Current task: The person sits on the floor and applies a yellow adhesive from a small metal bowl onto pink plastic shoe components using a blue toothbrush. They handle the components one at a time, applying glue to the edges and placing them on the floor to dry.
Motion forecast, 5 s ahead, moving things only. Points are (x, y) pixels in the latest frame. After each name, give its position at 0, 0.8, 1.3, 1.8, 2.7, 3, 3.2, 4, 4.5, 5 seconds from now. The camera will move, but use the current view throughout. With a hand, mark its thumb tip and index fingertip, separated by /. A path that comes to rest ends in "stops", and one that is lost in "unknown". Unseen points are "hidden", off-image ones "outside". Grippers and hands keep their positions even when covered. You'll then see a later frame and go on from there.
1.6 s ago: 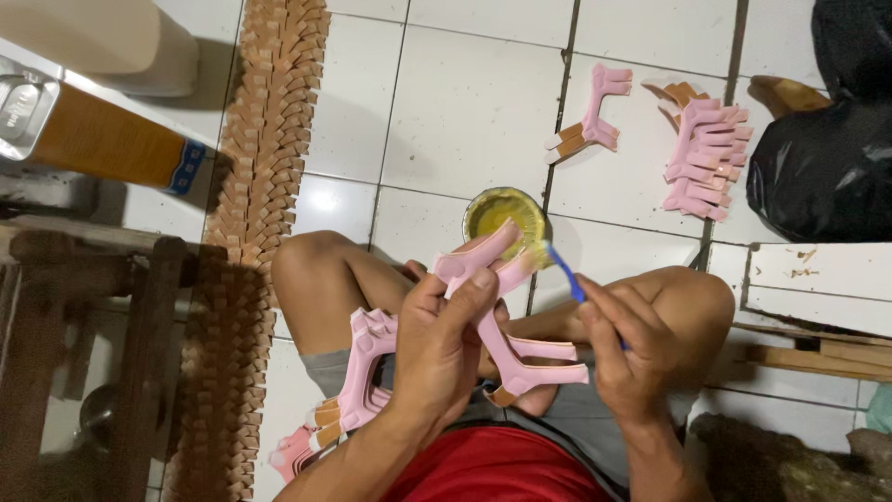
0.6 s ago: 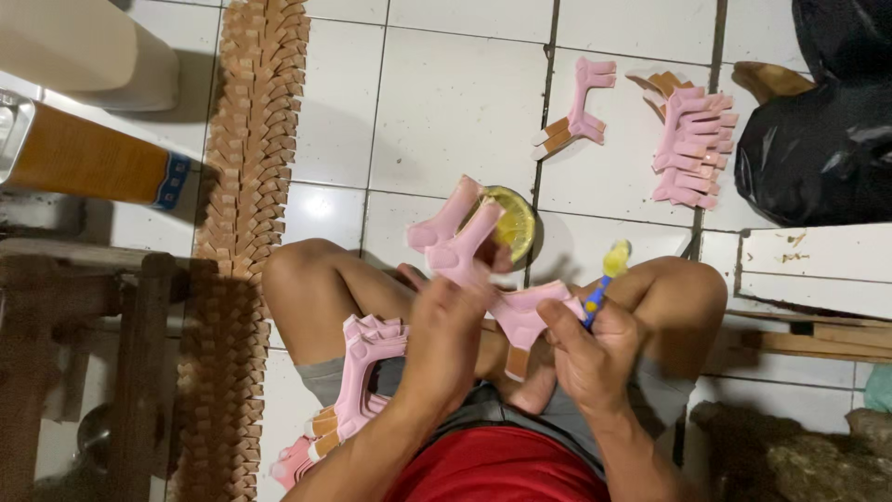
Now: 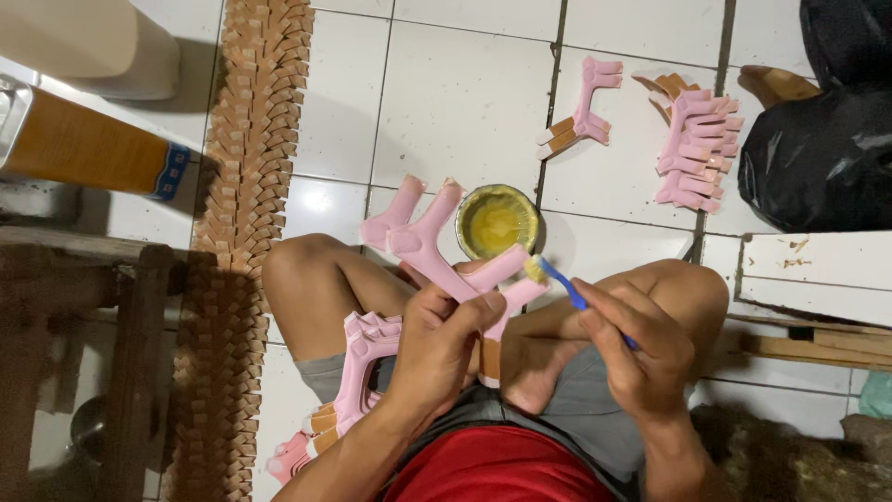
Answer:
blue toothbrush: (577, 297) (570, 286) (577, 304) (594, 288) (688, 271) (684, 299) (620, 288) (676, 271) (696, 297) (696, 303)
pair of pink sandal straps: (453, 279) (453, 285) (439, 278) (441, 269) (531, 154) (579, 149) (618, 167) (605, 141) (569, 142) (556, 142)
left hand: (494, 299)/(510, 264) (497, 312)/(507, 280) (491, 297)/(500, 254) (491, 291)/(505, 249) (505, 177)/(513, 183) (542, 177)/(552, 185) (585, 196)/(595, 199) (571, 168)/(577, 172) (537, 153)/(543, 138) (531, 143)/(519, 126)
right hand: (591, 313)/(587, 284) (587, 299)/(582, 270) (591, 319)/(586, 294) (611, 307)/(608, 281) (690, 289)/(690, 280) (672, 292)/(672, 279) (596, 274)/(600, 266) (647, 270)/(640, 265) (680, 285)/(678, 279) (679, 288)/(678, 282)

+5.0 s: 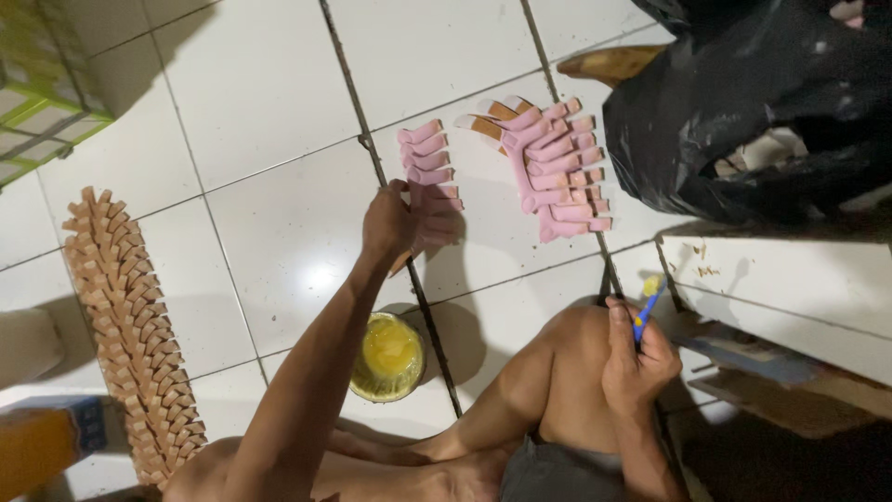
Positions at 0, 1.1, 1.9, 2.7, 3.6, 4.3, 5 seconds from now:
blue toothbrush: (643, 318) (643, 299) (620, 261) (492, 270) (455, 447) (452, 394) (427, 343)
left hand: (422, 201)/(405, 189) (434, 190)/(427, 190) outside (351, 494)/outside (247, 447)/(300, 452) (259, 440)/(279, 396) (223, 477)/(242, 423)
right hand: (618, 309)/(617, 298) (621, 297)/(618, 288) (603, 269)/(600, 256) (488, 291)/(485, 289) (426, 449)/(427, 428) (437, 418)/(433, 410) (440, 357)/(436, 343)

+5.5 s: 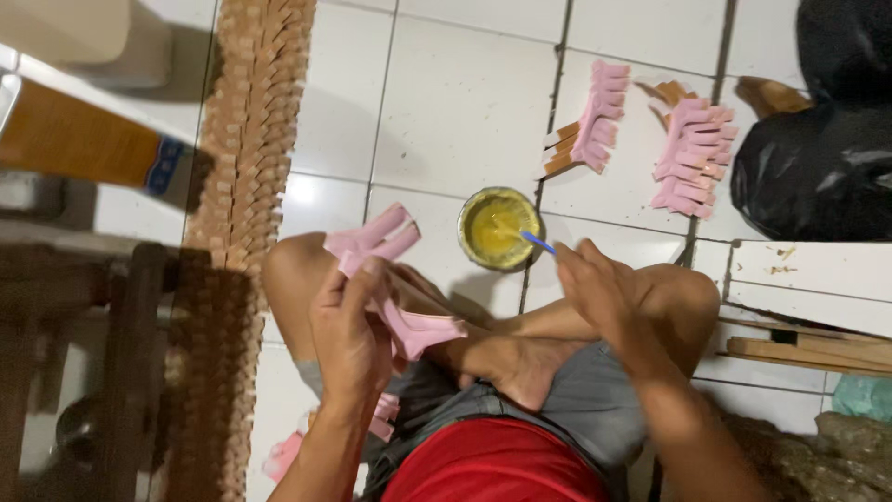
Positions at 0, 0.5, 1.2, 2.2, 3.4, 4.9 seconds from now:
blue toothbrush: (545, 247) (593, 288) (562, 280) (564, 283) (579, 287) (582, 297)
pair of pink sandal straps: (389, 293) (476, 339) (483, 351) (487, 334) (454, 255) (439, 262)
left hand: (374, 273)/(384, 240) (486, 304)/(506, 260) (490, 310)/(511, 267) (491, 290)/(497, 235) (500, 287)/(512, 250) (497, 288)/(498, 241)
right hand: (569, 273)/(563, 252) (610, 312)/(611, 284) (583, 294)/(575, 264) (584, 301)/(577, 271) (592, 306)/(588, 272) (603, 305)/(599, 275)

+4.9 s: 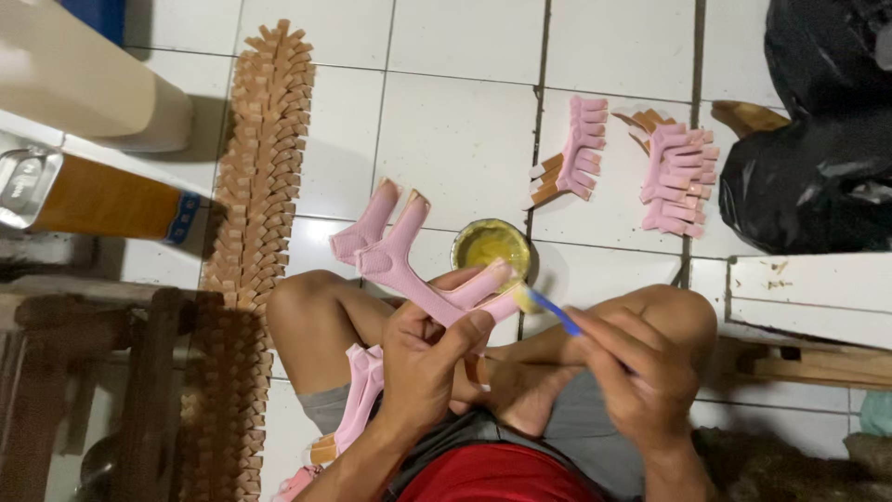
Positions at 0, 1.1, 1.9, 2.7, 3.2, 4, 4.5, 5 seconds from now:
blue toothbrush: (566, 321) (583, 334) (674, 326) (674, 336) (673, 324) (498, 264) (531, 274) (504, 291)
pair of pink sandal straps: (425, 293) (499, 232) (567, 141) (570, 142) (573, 155) stops
pair of pink sandal straps: (355, 397) (355, 397) hidden hidden hidden (377, 390) (370, 396) (407, 318)
left hand: (480, 315)/(482, 270) (477, 256)/(496, 240) (528, 157)/(532, 147) (537, 160)/(530, 152) (520, 157)/(508, 138) (401, 398)/(384, 385) (382, 391)/(368, 374) (410, 290)/(402, 270)
right hand: (587, 327)/(580, 299) (564, 330)/(563, 318) (661, 316)/(663, 314) (662, 323)/(664, 319) (661, 317)/(663, 313) (506, 282)/(499, 266) (542, 296)/(532, 288) (481, 306)/(487, 282)

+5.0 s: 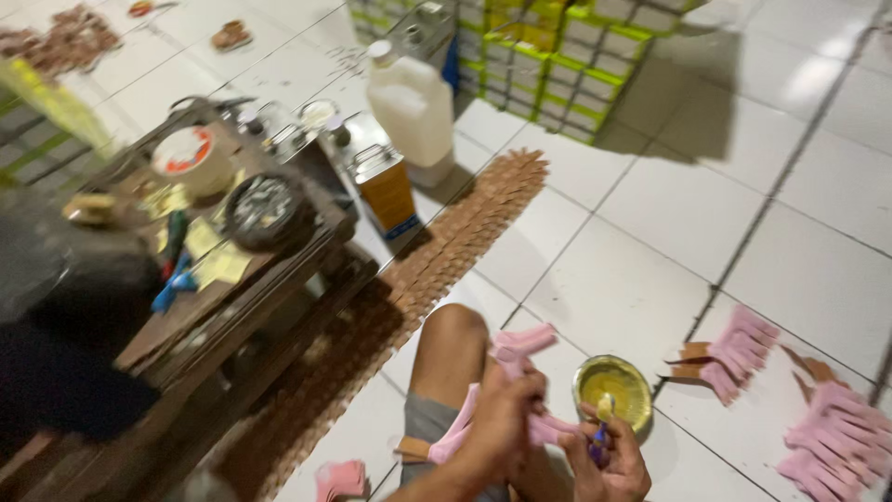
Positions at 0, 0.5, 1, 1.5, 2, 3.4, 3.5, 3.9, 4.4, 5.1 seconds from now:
blue toothbrush: (601, 435) (663, 474) (626, 420) (738, 487) (676, 457) (694, 452) (719, 452) (686, 490) (748, 471) (673, 478)
pair of pink sandal straps: (527, 390) (591, 391) (534, 371) (565, 360) (609, 448) (622, 441) (618, 433) (605, 423) (612, 405) (598, 388)
left hand: (540, 371)/(539, 353) (580, 350)/(606, 364) (503, 340)/(523, 348) (542, 355)/(553, 352) (606, 428)/(624, 404) (612, 412)/(623, 383) (607, 406)/(617, 375) (610, 383)/(609, 348) (602, 386)/(611, 358) (603, 435)/(605, 437)
right hand: (572, 434)/(588, 417) (616, 454)/(645, 441) (633, 434)/(631, 417) outside (680, 480)/(687, 451) (706, 496)/(707, 465) (719, 492)/(723, 465) outside/(665, 464) (720, 486)/(730, 465) (628, 459)/(631, 443)

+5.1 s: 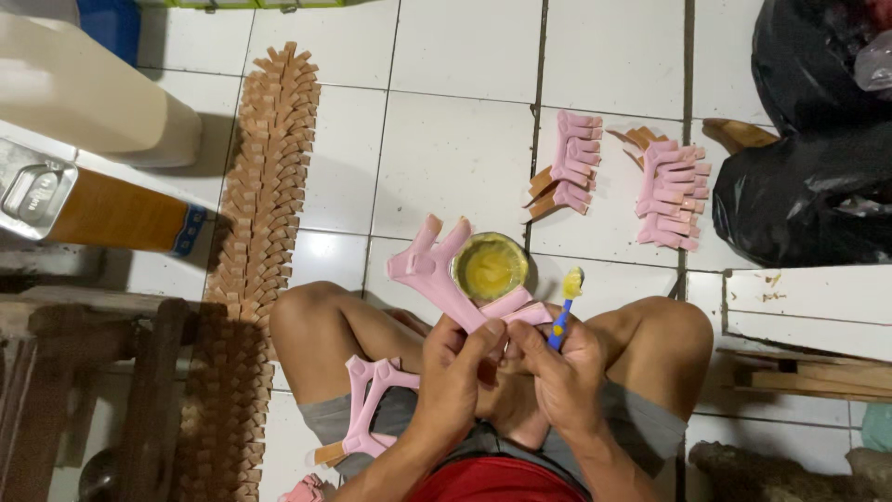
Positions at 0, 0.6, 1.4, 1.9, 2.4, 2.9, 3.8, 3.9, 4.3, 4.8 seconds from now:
blue toothbrush: (562, 319) (550, 307) (585, 310) (572, 308) (562, 330) (572, 325) (576, 339) (606, 329) (644, 326) (629, 318)
pair of pink sandal straps: (457, 298) (438, 296) (423, 293) (418, 302) (432, 305) (420, 301) (418, 291) (428, 279) (468, 261) (500, 231)
left hand: (490, 326)/(495, 322) (473, 317)/(482, 294) (463, 311)/(468, 278) (471, 305)/(479, 270) (482, 311)/(491, 280) (470, 310)/(479, 277) (463, 298)/(473, 273) (454, 282)/(474, 262) (487, 272)/(497, 269) (511, 246)/(516, 239)
right hand: (521, 328)/(520, 310) (561, 331)/(551, 299) (595, 333)/(584, 304) (583, 330)/(577, 301) (584, 348)/(574, 320) (594, 343)/(588, 316) (594, 355)/(581, 332) (611, 348)/(598, 327) (623, 337)/(620, 338) (614, 321)/(608, 311)

